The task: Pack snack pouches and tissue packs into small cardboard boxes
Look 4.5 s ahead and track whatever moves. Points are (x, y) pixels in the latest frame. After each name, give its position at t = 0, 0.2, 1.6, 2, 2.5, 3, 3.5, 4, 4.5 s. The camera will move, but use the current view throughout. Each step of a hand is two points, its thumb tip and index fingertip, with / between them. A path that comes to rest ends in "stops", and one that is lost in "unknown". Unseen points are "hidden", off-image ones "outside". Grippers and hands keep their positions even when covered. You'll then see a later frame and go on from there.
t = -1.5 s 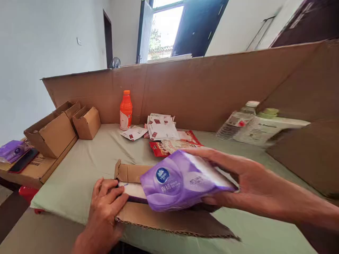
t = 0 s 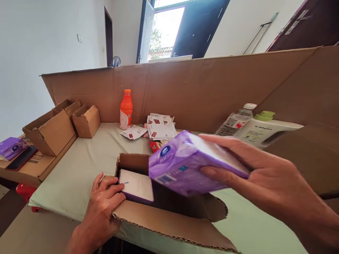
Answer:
purple tissue pack: (193, 164) hidden (180, 194) (184, 184) stops
small taped cardboard box: (164, 205) (163, 209) (163, 200) (163, 195) (166, 195) (165, 194) (162, 192) stops
left hand: (116, 209)/(128, 202) (116, 207)/(127, 202) (123, 203)/(130, 193) (123, 197)/(127, 188) (123, 188)/(124, 180) (123, 185)/(122, 172) (123, 184)/(121, 172) (122, 184)/(121, 173) (124, 186)/(125, 176)

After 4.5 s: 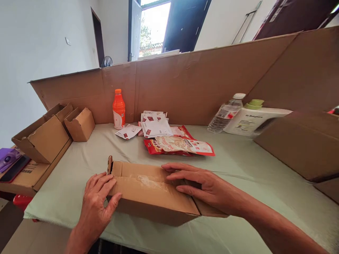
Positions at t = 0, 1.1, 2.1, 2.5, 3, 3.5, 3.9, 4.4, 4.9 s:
left hand: (116, 190)/(118, 181) (115, 192)/(120, 184) (114, 191)/(119, 182) (116, 191)/(112, 170) (105, 203)/(106, 182) (105, 213)/(121, 218) (105, 211)/(119, 218) (106, 209)/(120, 215) (104, 210)/(119, 213)

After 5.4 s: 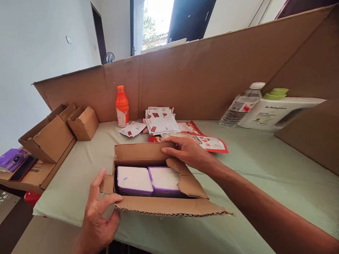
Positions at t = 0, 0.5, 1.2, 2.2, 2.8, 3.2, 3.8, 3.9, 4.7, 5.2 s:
small taped cardboard box: (155, 186) (155, 187) (156, 187) (160, 192) (160, 200) (161, 203) (162, 198) stops
left hand: (111, 202)/(122, 200) (111, 205)/(122, 204) (111, 194)/(118, 194) (119, 203)/(126, 202) (119, 208)/(127, 201) (122, 211)/(127, 202) (120, 201)/(123, 187) (120, 200)/(123, 185) (120, 200)/(124, 191) (123, 203)/(125, 197)
right hand: (161, 148)/(159, 146) (162, 148)/(159, 146) (163, 150)/(161, 146) (168, 153)/(165, 150) (182, 169)/(173, 163) (196, 187)/(176, 181) (191, 191)/(176, 181) (188, 188)/(176, 180) (189, 188)/(177, 181) (191, 190)/(181, 187)

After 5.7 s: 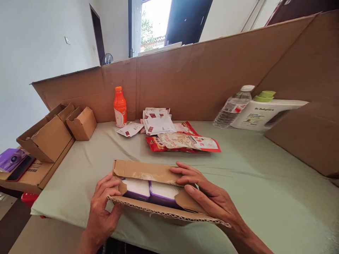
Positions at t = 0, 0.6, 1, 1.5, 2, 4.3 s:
left hand: (121, 198)/(121, 197) (121, 195)/(122, 186) (120, 193)/(121, 183) (121, 191)/(122, 181) (121, 189)/(122, 180) unknown

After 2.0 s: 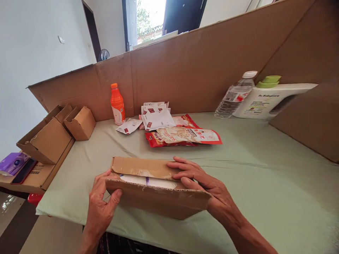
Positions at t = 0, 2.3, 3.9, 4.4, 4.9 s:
small taped cardboard box: (155, 190) hidden hidden (122, 159) (238, 183)

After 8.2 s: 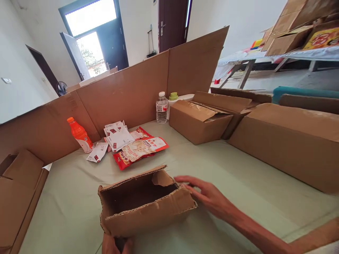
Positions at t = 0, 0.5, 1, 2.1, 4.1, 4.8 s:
small open cardboard box: (144, 203) (147, 196) (150, 189) (154, 205) (163, 217) (155, 206)
red and beige snack pouch: (143, 147) (149, 136) (269, 171) outside (138, 213) (158, 213)
right hand: (178, 181)/(170, 179) (162, 139)/(159, 142) (272, 184)/(261, 194) outside (141, 219)/(154, 222) (136, 145)/(130, 145)

